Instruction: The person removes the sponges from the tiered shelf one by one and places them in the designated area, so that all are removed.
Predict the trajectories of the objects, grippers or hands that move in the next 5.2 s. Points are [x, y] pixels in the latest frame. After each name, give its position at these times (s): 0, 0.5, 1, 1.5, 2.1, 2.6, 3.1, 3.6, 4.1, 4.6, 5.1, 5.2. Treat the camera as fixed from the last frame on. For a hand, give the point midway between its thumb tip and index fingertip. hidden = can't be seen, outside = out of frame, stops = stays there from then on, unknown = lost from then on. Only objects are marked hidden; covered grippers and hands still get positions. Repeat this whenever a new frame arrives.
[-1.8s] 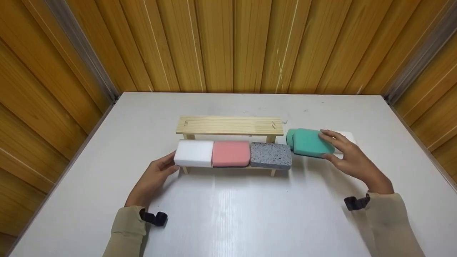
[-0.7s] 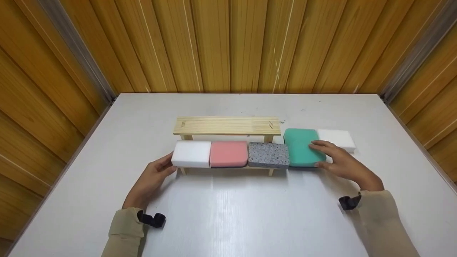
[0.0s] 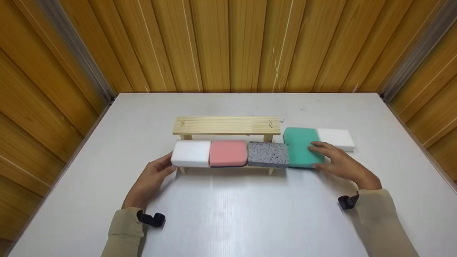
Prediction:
right hand: [316, 158] [316, 159] [316, 161] [315, 156] [308, 147] [297, 150] [288, 154] [278, 156] [275, 158] stops

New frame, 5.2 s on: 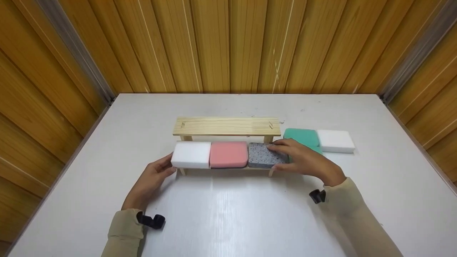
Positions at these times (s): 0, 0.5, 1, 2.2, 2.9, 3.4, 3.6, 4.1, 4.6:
gray speckled sponge: [268, 155] [268, 156] [271, 156] [283, 154] [295, 152] [305, 151] [309, 151] [318, 152] [327, 153]
right hand: [275, 160] [276, 161] [279, 162] [291, 159] [302, 156] [311, 155] [315, 155] [325, 157] [332, 157]

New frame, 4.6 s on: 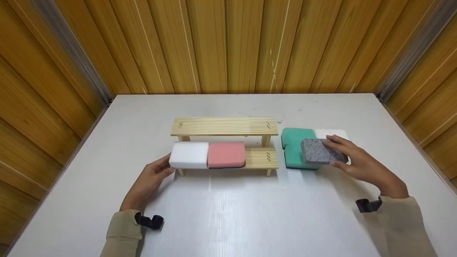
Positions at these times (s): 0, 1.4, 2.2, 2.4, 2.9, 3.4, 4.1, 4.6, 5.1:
gray speckled sponge: [324, 151] [341, 154] [343, 155] [342, 155] [341, 156] stops
right hand: [330, 156] [347, 158] [350, 159] [350, 160] [349, 161] [347, 163] [348, 165] [347, 164] [343, 157]

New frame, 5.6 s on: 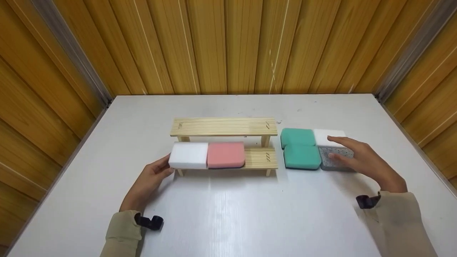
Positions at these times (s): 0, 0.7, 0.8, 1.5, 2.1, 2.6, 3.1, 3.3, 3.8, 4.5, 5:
right hand: [333, 151] [316, 146] [312, 144] [291, 146] [270, 149] [258, 152] [248, 155] [243, 157] [233, 159] stops

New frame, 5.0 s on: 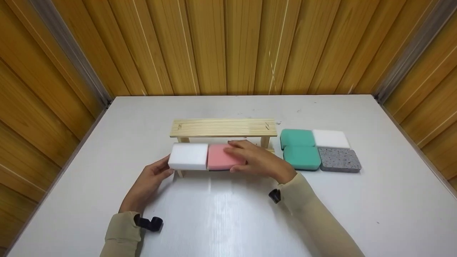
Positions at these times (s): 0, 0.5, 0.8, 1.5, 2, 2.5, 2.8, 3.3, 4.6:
pink sponge: [226, 157] [227, 157] [227, 158] [228, 159] [229, 159] [232, 160] [235, 160] [240, 160] [255, 158]
right hand: [232, 162] [232, 163] [232, 164] [233, 164] [234, 164] [237, 166] [239, 165] [245, 166] [260, 164]

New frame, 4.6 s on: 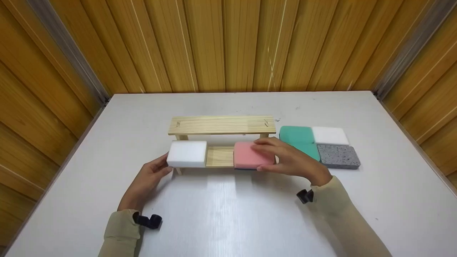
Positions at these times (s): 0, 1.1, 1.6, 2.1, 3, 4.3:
pink sponge: [254, 156] [269, 158] [277, 160] [284, 162] [295, 167] [305, 173]
right hand: [259, 161] [274, 164] [282, 165] [288, 166] [299, 171] [308, 177]

